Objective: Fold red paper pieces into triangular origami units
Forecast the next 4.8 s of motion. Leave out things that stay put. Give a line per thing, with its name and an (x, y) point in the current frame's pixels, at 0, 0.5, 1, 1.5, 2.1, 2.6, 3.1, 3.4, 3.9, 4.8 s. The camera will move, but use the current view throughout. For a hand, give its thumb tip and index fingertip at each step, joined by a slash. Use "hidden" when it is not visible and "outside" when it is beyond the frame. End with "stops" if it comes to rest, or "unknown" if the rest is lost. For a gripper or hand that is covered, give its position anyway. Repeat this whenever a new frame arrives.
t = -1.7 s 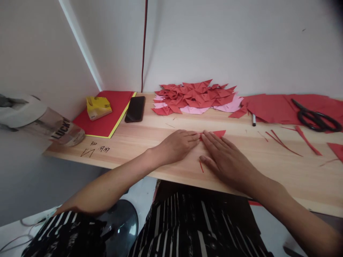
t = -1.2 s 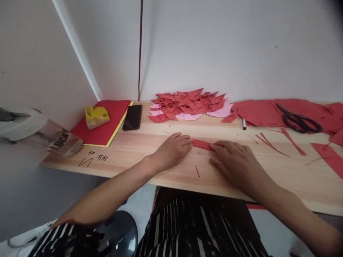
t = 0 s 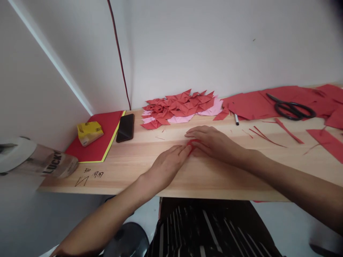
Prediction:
folded red paper strip: (192, 146) (189, 148) (189, 148) (191, 147) (190, 148) (189, 150) (190, 152) (191, 152) (193, 147) (194, 135)
left hand: (183, 157)/(193, 147) (180, 146)/(189, 144) (193, 154)/(191, 144) (190, 150)/(193, 151) (187, 148)/(190, 147) (184, 148)/(182, 147) (186, 150)/(184, 148) (188, 149)/(189, 146) (188, 143)/(192, 145) (192, 137)/(193, 140)
right hand: (193, 141)/(186, 138) (197, 146)/(189, 146) (196, 145)/(196, 150) (196, 148)/(191, 152) (195, 150)/(189, 153) (194, 149)/(195, 157) unknown

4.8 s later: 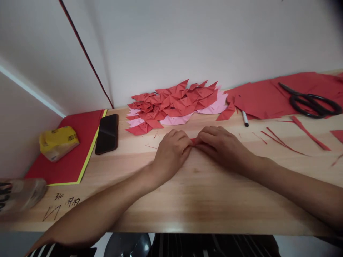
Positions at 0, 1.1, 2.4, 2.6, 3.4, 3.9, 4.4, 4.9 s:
left hand: (192, 145)/(192, 148) (186, 143)/(185, 147) (188, 143)/(184, 146) (187, 142)/(184, 145) (191, 150)/(193, 149) (190, 151)/(190, 151) stops

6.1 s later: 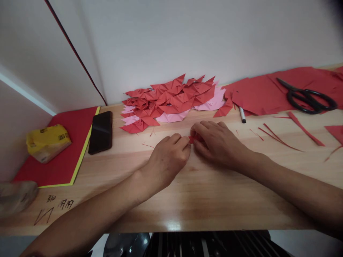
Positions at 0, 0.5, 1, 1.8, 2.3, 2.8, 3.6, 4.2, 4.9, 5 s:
left hand: (185, 149)/(186, 151) (187, 142)/(185, 145) (188, 145)/(192, 143) (187, 150)/(187, 151) (187, 150)/(187, 151) (187, 151)/(188, 151) (192, 157)/(196, 144) (195, 159)/(198, 151) (193, 157)/(198, 145) (192, 157)/(196, 144)
right hand: (196, 140)/(194, 138) (195, 141)/(198, 143) (201, 138)/(202, 141) (206, 151)/(194, 150) (203, 152)/(200, 151) (203, 154)/(202, 152) (197, 158)/(201, 148) (205, 153)/(202, 150) (203, 153)/(200, 141) (202, 156)/(195, 144)

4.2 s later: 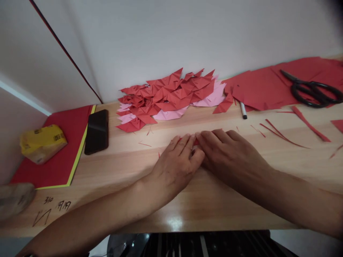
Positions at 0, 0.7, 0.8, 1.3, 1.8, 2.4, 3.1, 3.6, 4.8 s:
left hand: (194, 158)/(196, 150) (191, 156)/(196, 143) (191, 156)/(195, 142) (189, 156)/(194, 144) (189, 155)/(192, 143) (185, 155)/(191, 144) (184, 156)/(187, 144) (179, 151)/(182, 146) (179, 139)/(185, 141)
right hand: (204, 151)/(201, 148) (202, 151)/(199, 139) (201, 155)/(194, 142) (201, 155)/(207, 135) (196, 167)/(194, 143) (205, 159)/(212, 140) (202, 160)/(208, 142) (195, 159)/(196, 145) (193, 162)/(187, 142)

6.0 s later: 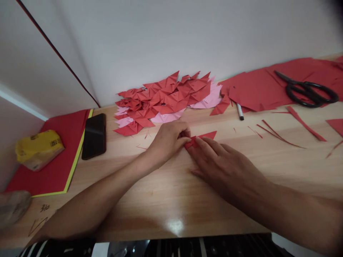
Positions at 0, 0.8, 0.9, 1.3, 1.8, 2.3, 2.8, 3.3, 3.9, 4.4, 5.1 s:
folded red paper strip: (196, 140) (197, 141) (196, 141) (194, 142) (197, 140) (195, 141) (203, 137) (200, 138) (207, 137) (197, 144) (191, 143)
left hand: (188, 138)/(189, 141) (191, 139)/(189, 145) (191, 140)/(188, 145) (192, 148)/(193, 135) (190, 148)/(186, 153) (181, 159)/(190, 147) (178, 160)/(188, 147) (180, 159)/(183, 154) (184, 162)/(184, 160) (183, 161)/(184, 158) (184, 161)/(185, 158)
right hand: (193, 165)/(189, 144) (198, 163)/(199, 155) (197, 163)/(199, 155) (198, 163)/(199, 154) (205, 161)/(196, 158) (197, 159)/(197, 149) (187, 176)/(186, 145) (189, 162)/(186, 147) (190, 158)/(188, 151) (190, 163)/(187, 150) (190, 160)/(193, 147)

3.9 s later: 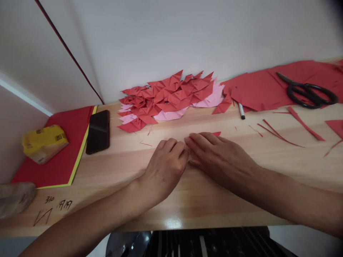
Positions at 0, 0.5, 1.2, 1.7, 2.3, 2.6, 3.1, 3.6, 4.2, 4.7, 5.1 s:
folded red paper strip: (209, 134) (199, 141) (193, 140) (199, 139) (196, 140) (196, 141) (195, 140) (196, 140) (193, 141) (192, 140) (196, 139)
right hand: (192, 155)/(190, 147) (192, 159)/(189, 147) (192, 157)/(194, 144) (195, 157)/(191, 140) (191, 160)/(190, 149) (192, 160)/(191, 149) (191, 159)/(190, 149) (189, 158)/(190, 148) (196, 156)/(200, 147) (197, 154)/(197, 144) (197, 153)/(194, 140)

